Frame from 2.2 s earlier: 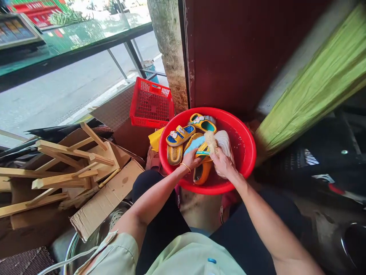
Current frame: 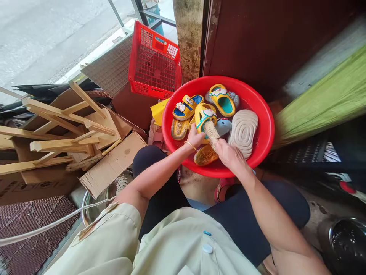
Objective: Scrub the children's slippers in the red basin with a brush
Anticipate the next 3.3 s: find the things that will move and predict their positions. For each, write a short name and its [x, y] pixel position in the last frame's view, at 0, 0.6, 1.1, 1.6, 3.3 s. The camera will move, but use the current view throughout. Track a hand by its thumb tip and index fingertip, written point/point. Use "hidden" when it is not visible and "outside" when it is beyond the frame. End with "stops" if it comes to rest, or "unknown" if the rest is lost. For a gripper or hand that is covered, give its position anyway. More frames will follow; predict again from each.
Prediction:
scrub brush with blue handle: [216, 140] [218, 149] [236, 134] [217, 132] [261, 131]
yellow child's clog with teal lining: hidden [206, 126] [206, 125] [204, 130] [211, 120]
right hand: [216, 144]/[217, 143] [212, 153]/[215, 151] [232, 141]/[240, 130] [218, 139]/[220, 132] [248, 137]/[271, 125]

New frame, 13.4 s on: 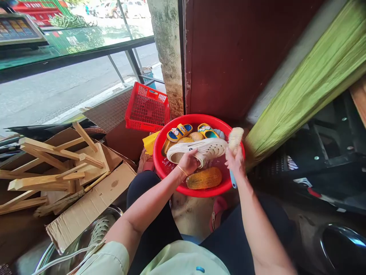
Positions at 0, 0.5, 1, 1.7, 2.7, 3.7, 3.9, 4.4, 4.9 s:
scrub brush with blue handle: [224, 154] [231, 146] [222, 155] [210, 144] [216, 150] [217, 154] [195, 161] [198, 158] [199, 164]
beige clog: [197, 151] [207, 145] [194, 148] [194, 153] [193, 157] [188, 157] [188, 160] [191, 163] hidden
left hand: [198, 150]/[205, 148] [193, 141]/[203, 141] [195, 146]/[195, 146] [192, 157]/[190, 153] [198, 161]/[198, 146] [186, 142]/[183, 133] [185, 140]/[183, 137] [181, 140]/[183, 141] unknown

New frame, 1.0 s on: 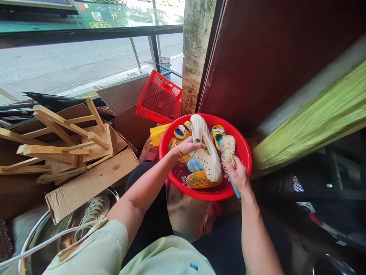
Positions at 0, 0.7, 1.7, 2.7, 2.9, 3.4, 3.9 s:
scrub brush with blue handle: [230, 162] [221, 148] [226, 155] [223, 158] [200, 161] [203, 159] [203, 165]
beige clog: [205, 149] [203, 154] [202, 158] [195, 156] [194, 159] [194, 162] hidden
left hand: [206, 147]/[205, 147] [200, 158]/[199, 153] [206, 163]/[208, 148] [196, 141]/[193, 130] [194, 139]/[192, 135] [189, 138]/[190, 139] unknown
right hand: [225, 160]/[226, 157] [219, 154]/[217, 148] [221, 154]/[220, 150] [217, 162]/[222, 154] [201, 167]/[201, 154] [201, 162]/[203, 151] [206, 170]/[198, 160]

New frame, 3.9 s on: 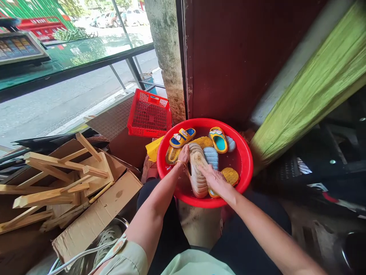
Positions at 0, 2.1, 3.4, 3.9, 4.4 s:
scrub brush with blue handle: [205, 170] [217, 172] [228, 149] [221, 150] [212, 152]
beige clog: hidden [203, 178] [200, 166] [219, 167] [219, 167]
light blue child's clog: [211, 159] [211, 159] [211, 159] [204, 143] [202, 149]
right hand: [208, 175]/[198, 166] [214, 174]/[211, 163] [220, 155]/[223, 152] unknown

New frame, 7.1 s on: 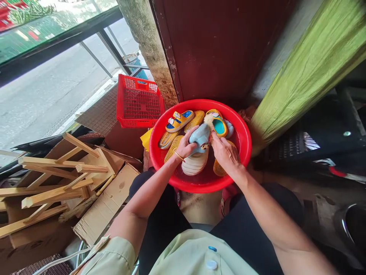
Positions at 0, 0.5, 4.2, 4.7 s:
scrub brush with blue handle: [215, 131] [218, 132] [246, 132] [229, 134]
yellow child's clog with teal lining: [173, 150] [173, 150] [178, 149] [181, 144]
light blue child's clog: [200, 137] [195, 136] [224, 142] [220, 154]
left hand: [196, 145]/[199, 129] [191, 142]/[195, 127] [189, 144]/[183, 138] [189, 145]/[186, 138]
right hand: [214, 142]/[211, 132] [219, 141]/[213, 131] [229, 136]/[233, 135] [215, 138]/[222, 130]

